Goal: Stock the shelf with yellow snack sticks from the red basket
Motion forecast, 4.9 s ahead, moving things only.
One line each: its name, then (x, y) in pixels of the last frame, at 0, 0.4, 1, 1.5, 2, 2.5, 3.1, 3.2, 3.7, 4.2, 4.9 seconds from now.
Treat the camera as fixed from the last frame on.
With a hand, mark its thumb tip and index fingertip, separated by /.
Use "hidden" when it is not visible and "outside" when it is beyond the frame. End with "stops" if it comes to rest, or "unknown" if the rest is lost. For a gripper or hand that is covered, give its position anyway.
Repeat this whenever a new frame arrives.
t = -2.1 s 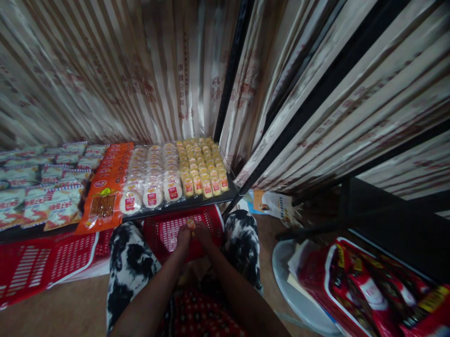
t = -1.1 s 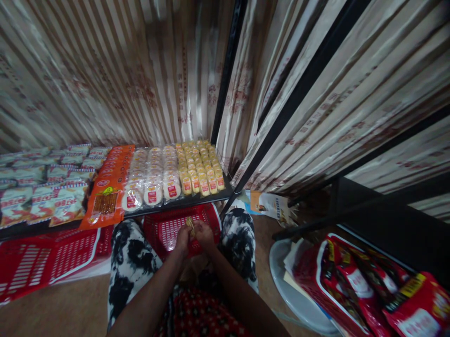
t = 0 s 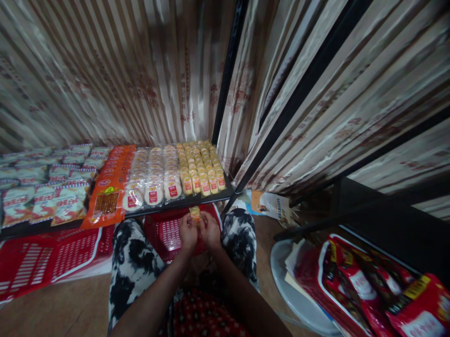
small yellow snack stick packet: (195, 215) (196, 201) (197, 189) (197, 188) (197, 187) stops
left hand: (193, 220)/(194, 216) (194, 207)/(194, 201) (192, 194)/(193, 189) (194, 196)/(192, 188) (195, 196)/(195, 183) (194, 196)/(199, 183) (194, 194)/(198, 181) (194, 194)/(198, 180) (194, 194)/(198, 180) (195, 192)/(191, 179) (199, 187)/(191, 175)
right hand: (202, 219)/(199, 214) (203, 209)/(202, 200) (201, 199)/(201, 189) (202, 199)/(201, 188) (205, 202)/(199, 193) (209, 183)/(217, 173) (204, 181)/(211, 170) (204, 181)/(211, 170) (203, 180)/(212, 170) (208, 179)/(216, 169) (208, 175)/(216, 167)

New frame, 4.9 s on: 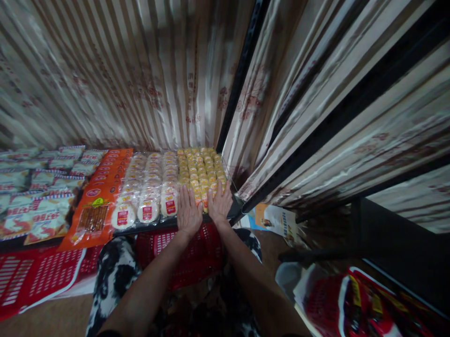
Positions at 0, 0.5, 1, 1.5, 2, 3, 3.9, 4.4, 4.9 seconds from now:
left hand: (200, 203)/(191, 189) (199, 199)/(189, 185) (199, 199)/(190, 184) (165, 207)/(157, 193) (146, 209)/(137, 196) (137, 208)/(130, 192) (53, 231)/(50, 214) (37, 240)/(37, 224) (16, 267)/(10, 251)
right hand: (211, 190)/(220, 180) (210, 190)/(218, 179) (210, 190)/(219, 179) (182, 204)/(182, 188) (151, 213)/(151, 199) (140, 214)/(136, 198) (42, 252)/(38, 232) unknown

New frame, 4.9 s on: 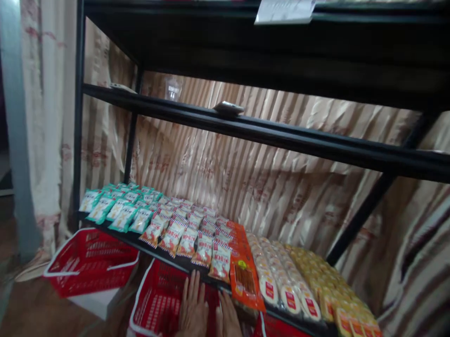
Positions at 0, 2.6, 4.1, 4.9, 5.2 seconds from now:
left hand: (203, 300)/(205, 282) (159, 240)/(164, 231) (109, 210)/(111, 199) (108, 212)/(112, 201) (106, 209)/(108, 198)
right hand: (218, 310)/(215, 295) (157, 240)/(157, 228) (121, 215)/(124, 204) (120, 215)/(129, 205) (120, 216)/(129, 207)

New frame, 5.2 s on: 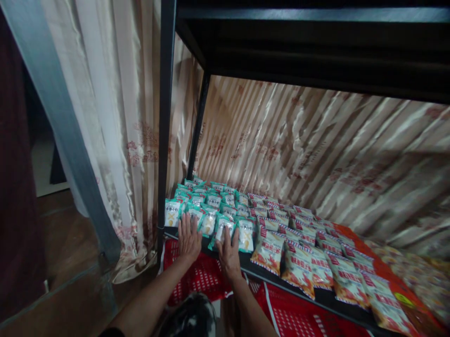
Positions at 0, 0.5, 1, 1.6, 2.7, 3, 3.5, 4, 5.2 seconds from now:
left hand: (197, 230)/(195, 216) (184, 212)/(178, 198) (187, 217)/(184, 203) (194, 229)/(191, 213) (195, 225)/(192, 212) (196, 225)/(193, 209) (197, 227)/(193, 209) (197, 229)/(195, 211) (209, 236)/(215, 221)
right hand: (219, 241)/(226, 227) (219, 234)/(227, 222) (218, 234)/(227, 222) (218, 234)/(228, 222) (183, 193)/(184, 188) (192, 189)/(195, 185) (206, 193)/(209, 188) (216, 200)/(219, 193) (224, 245)/(230, 230)

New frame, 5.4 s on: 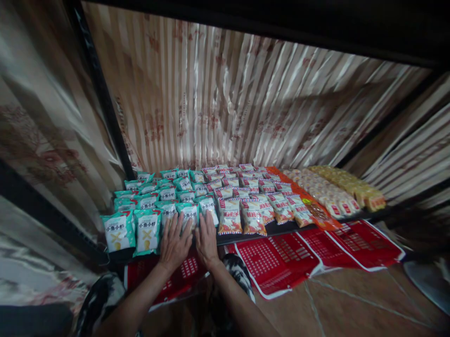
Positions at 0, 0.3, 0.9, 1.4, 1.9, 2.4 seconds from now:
left hand: (189, 235)/(191, 219) (195, 230)/(195, 214) (197, 229)/(195, 214) (196, 227)/(196, 212) stops
right hand: (198, 229)/(201, 213) (204, 217)/(206, 205) (184, 187)/(181, 183) (183, 182)/(181, 178) (182, 181)/(182, 179) (166, 176)/(166, 172)

